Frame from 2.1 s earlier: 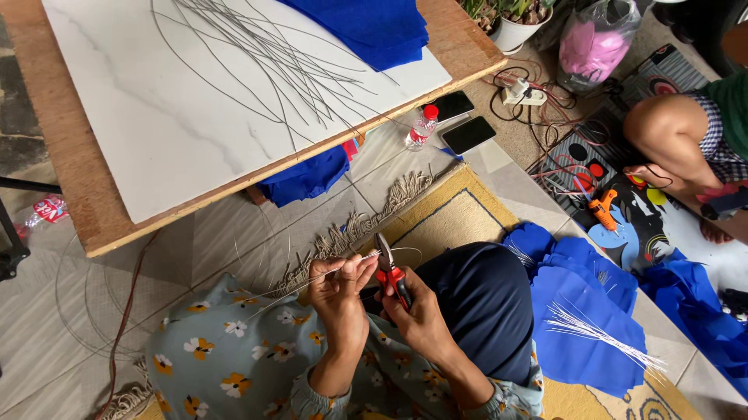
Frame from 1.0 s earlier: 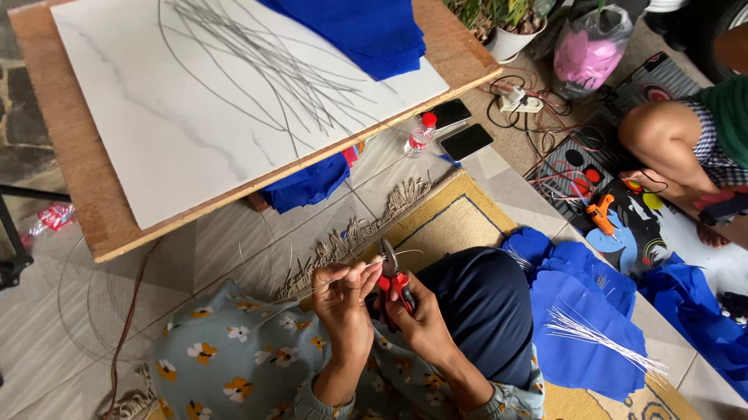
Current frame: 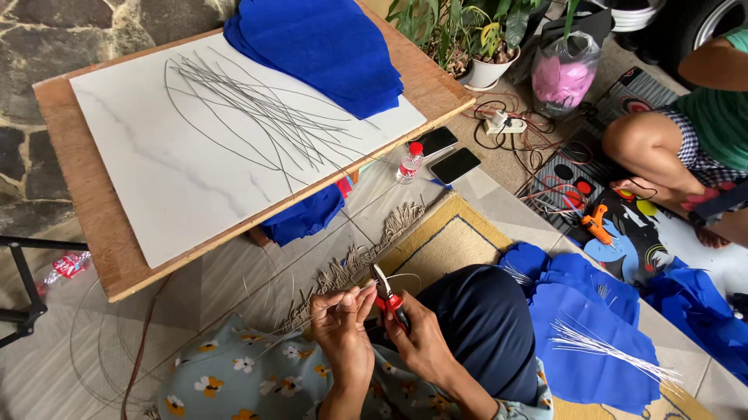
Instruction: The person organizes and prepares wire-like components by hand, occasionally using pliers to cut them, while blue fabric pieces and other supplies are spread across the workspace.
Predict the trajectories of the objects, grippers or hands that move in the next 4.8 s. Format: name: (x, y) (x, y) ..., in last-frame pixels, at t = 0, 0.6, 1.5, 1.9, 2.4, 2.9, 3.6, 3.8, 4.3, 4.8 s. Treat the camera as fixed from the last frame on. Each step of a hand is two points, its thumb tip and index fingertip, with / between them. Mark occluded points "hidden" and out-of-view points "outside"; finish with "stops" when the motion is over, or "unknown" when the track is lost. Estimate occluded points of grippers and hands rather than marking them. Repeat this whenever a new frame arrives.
red-handled pliers: (388, 299) (392, 300) (409, 309) (423, 318) (426, 322) (452, 315) (488, 326) (493, 332) (501, 330) (501, 330)
thin silver wire piece: (325, 308) (331, 309) (346, 328) (360, 337) (359, 335) (317, 306) (363, 294) (370, 289) (384, 282) (395, 265)
thin silver wire piece: (325, 309) (331, 310) (346, 331) (361, 340) (358, 338) (315, 308) (364, 293) (375, 288) (393, 280) (411, 265)
left hand: (349, 298)/(342, 299) (356, 295)/(352, 299) (375, 307)/(372, 310) (387, 318)/(384, 319) (393, 316)/(390, 318) (370, 297)/(364, 300) (407, 318)/(403, 323) (418, 335)/(414, 340) (433, 365)/(426, 366) (429, 372)/(424, 370)
right hand: (385, 316)/(387, 322) (375, 317)/(381, 330) (396, 326)/(398, 336) (412, 338)/(410, 346) (419, 339)/(416, 355) (456, 329)/(420, 318) (481, 345)/(492, 307) (484, 353)/(496, 312) (453, 318)/(438, 305) (410, 310)/(411, 310)

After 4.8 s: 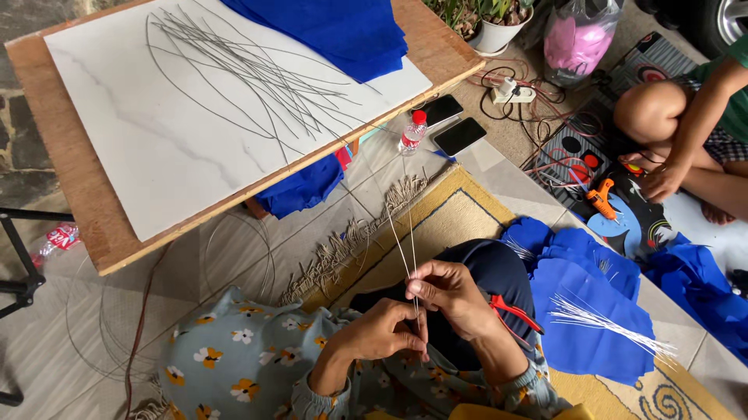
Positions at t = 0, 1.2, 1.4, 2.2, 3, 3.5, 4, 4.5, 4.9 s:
thin silver wire piece: (396, 239) (216, 252) (223, 261) (272, 242) (269, 249) (280, 269) (282, 278) (305, 254) (405, 212)
thin silver wire piece: (413, 239) (268, 105) (303, 194) (303, 194) (303, 194) (303, 194) (303, 194) hidden hidden
left hand: (429, 347)/(424, 344) (249, 276)/(259, 273) (240, 276)/(244, 271) (298, 271)/(293, 257) (288, 268)/(283, 255) (268, 269)/(263, 254) (263, 272)/(254, 258) (305, 259)/(301, 251) (366, 234)/(346, 220)
right hand: (411, 286)/(412, 286) (274, 92)/(273, 84) (245, 112)/(244, 103) (331, 285)/(328, 289) (336, 292)/(332, 297) (342, 307)/(340, 313) (345, 316)/(345, 320) (335, 303)/(334, 297) (411, 246)/(404, 241)

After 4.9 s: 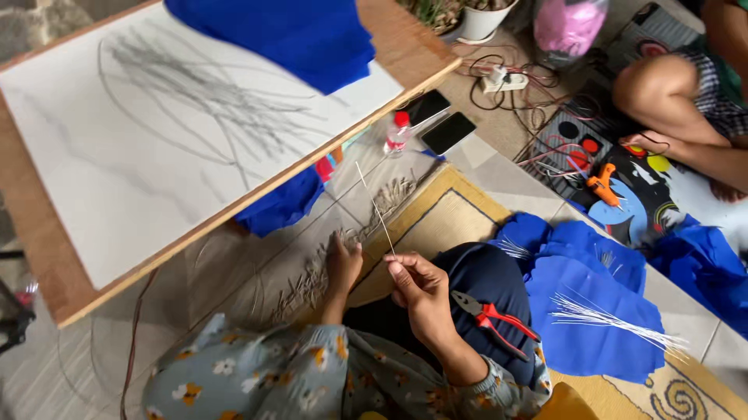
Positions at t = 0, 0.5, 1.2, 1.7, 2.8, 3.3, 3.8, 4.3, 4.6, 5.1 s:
thin silver wire piece: (385, 231) (416, 230) (318, 207) (379, 225) (388, 240) (385, 235) (388, 231) (387, 231) (394, 228) (396, 224)
long thin silver wire: (342, 233) (371, 221) (334, 192) (376, 216) (386, 237) (384, 232) (387, 229) (386, 229) (394, 224) (399, 220)
left hand: (357, 245)/(335, 231) (363, 225)/(370, 214) (323, 213)/(339, 204) (377, 241)/(395, 243) (387, 248)/(399, 262) (379, 244)/(387, 240) (382, 245)/(388, 244) (383, 243)/(390, 244) (388, 246)/(397, 244) (388, 241)/(396, 241)
right hand: (393, 267)/(385, 261) (413, 249)/(409, 246) (353, 267)/(352, 272) (381, 219)/(372, 211) (388, 231)/(386, 223) (390, 222)/(387, 209) (392, 221)/(391, 223) (391, 223)/(389, 220) (396, 219)/(393, 214) (405, 215)/(403, 211)

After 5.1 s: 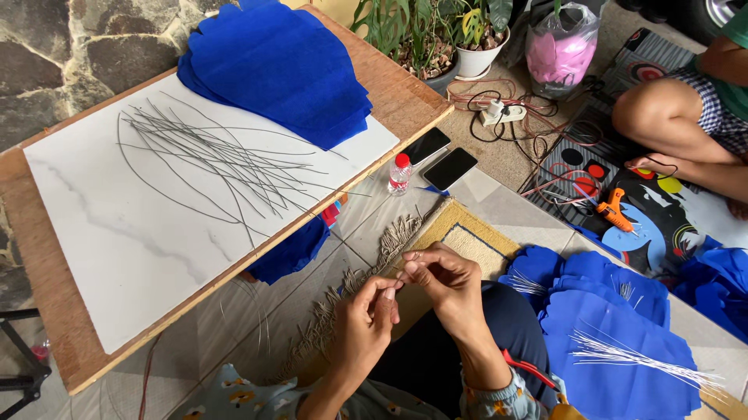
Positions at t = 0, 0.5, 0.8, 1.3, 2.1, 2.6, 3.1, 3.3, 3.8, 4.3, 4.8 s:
thin silver wire piece: (401, 274) (416, 270) (418, 298) (423, 304) (428, 310) (360, 287) (267, 255) (274, 256) (278, 251) (280, 251) (298, 246)
long thin silver wire: (403, 270) (420, 263) (439, 258) (457, 270) (463, 280) (357, 255) (220, 223) (222, 219) (228, 219) (234, 223) (254, 219)
left hand: (393, 291)/(402, 291) (400, 290)/(410, 291) (411, 302)/(428, 293) (417, 312)/(431, 311) (420, 321)/(427, 323) (376, 306)/(388, 310) (297, 280)/(306, 279) (303, 282)/(314, 280) (307, 276)/(318, 277) (307, 276)/(319, 274) (356, 286)/(350, 289)
right hand: (409, 266)/(407, 261) (433, 253)/(430, 249) (462, 242)/(461, 238) (497, 233)/(497, 230) (522, 232)/(525, 229) (445, 253)/(416, 250) (348, 314)/(338, 311) (346, 320)/(347, 315) (350, 311)/(342, 316) (344, 315)/(340, 310) (361, 302)/(358, 300)

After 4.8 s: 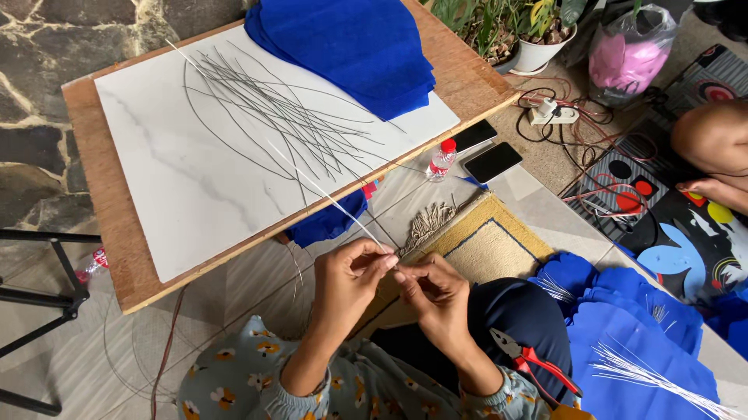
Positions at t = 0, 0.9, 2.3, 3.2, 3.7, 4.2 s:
red-handled pliers: (525, 357) (526, 361) (362, 340) (359, 344) (365, 344) (366, 344)
thin silver wire piece: (345, 211) (287, 319) (262, 348) (262, 349) (268, 351) (270, 356)
long thin silver wire: (306, 177) (245, 324) (228, 360) (234, 358) (240, 361) (242, 365)
left hand: (397, 259)/(390, 261) (344, 315)/(344, 321) (318, 331)/(321, 330) (319, 336)/(319, 336) stops
right hand: (399, 276)/(396, 273) (511, 390)/(540, 372) (366, 366)/(366, 365) (361, 358)/(366, 369) (358, 364)/(370, 358) (363, 367)/(375, 359)

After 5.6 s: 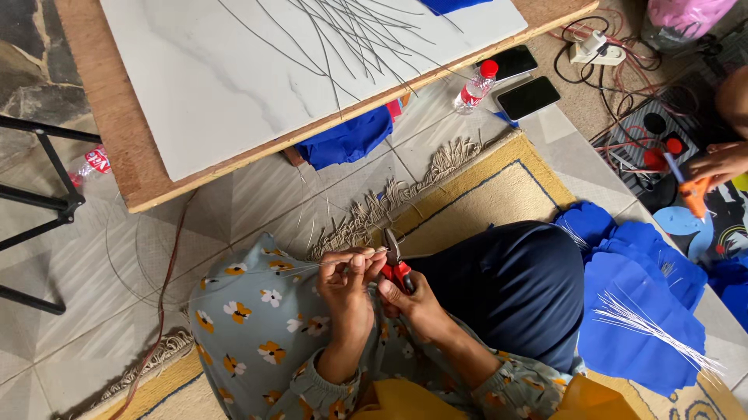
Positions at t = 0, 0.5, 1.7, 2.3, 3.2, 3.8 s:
red-handled pliers: (396, 270) (407, 276) (452, 293) (546, 290) (563, 303) (563, 303)
thin silver wire piece: (302, 266) (319, 262) (333, 260) (369, 270) (436, 173) (392, 144)
long thin silver wire: (280, 270) (305, 263) (321, 258) (357, 267) (449, 163) (430, 128)
left hand: (359, 256)/(359, 257) (370, 265)/(367, 266) (387, 269)/(386, 271) (429, 284)/(427, 286) (451, 253)/(450, 261) (418, 235)/(412, 241)
right hand: (381, 285)/(387, 292) (394, 291)/(398, 302) (442, 305)/(434, 314) (535, 305)/(567, 274) (453, 192)/(453, 178) (419, 157)/(417, 151)

